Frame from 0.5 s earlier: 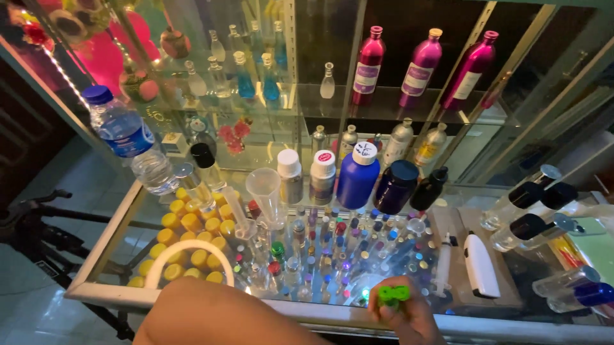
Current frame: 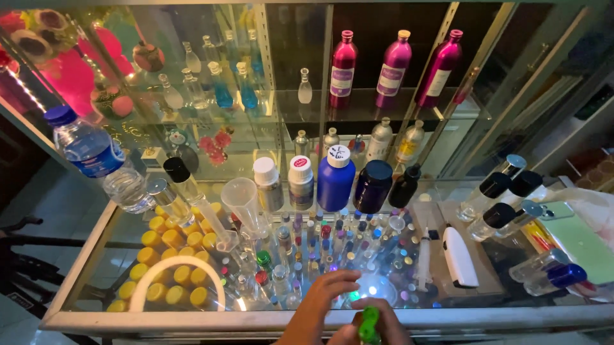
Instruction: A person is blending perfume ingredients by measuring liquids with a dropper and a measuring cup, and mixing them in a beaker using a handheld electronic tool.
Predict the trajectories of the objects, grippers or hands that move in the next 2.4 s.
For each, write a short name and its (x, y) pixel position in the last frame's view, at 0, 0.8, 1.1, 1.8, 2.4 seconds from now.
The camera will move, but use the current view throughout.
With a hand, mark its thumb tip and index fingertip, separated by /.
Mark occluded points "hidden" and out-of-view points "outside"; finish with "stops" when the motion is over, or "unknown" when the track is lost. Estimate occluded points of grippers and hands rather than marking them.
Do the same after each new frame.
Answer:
small green-capped perfume bottle: (369, 326) outside (594, 224) (538, 246) (538, 244)
left hand: (353, 320)/(362, 288) (327, 326)/(332, 309) (320, 328)/(328, 313) stops
right hand: (357, 324)/(349, 316) outside (593, 222)/(592, 212) (548, 246)/(534, 232) (568, 243)/(586, 227)

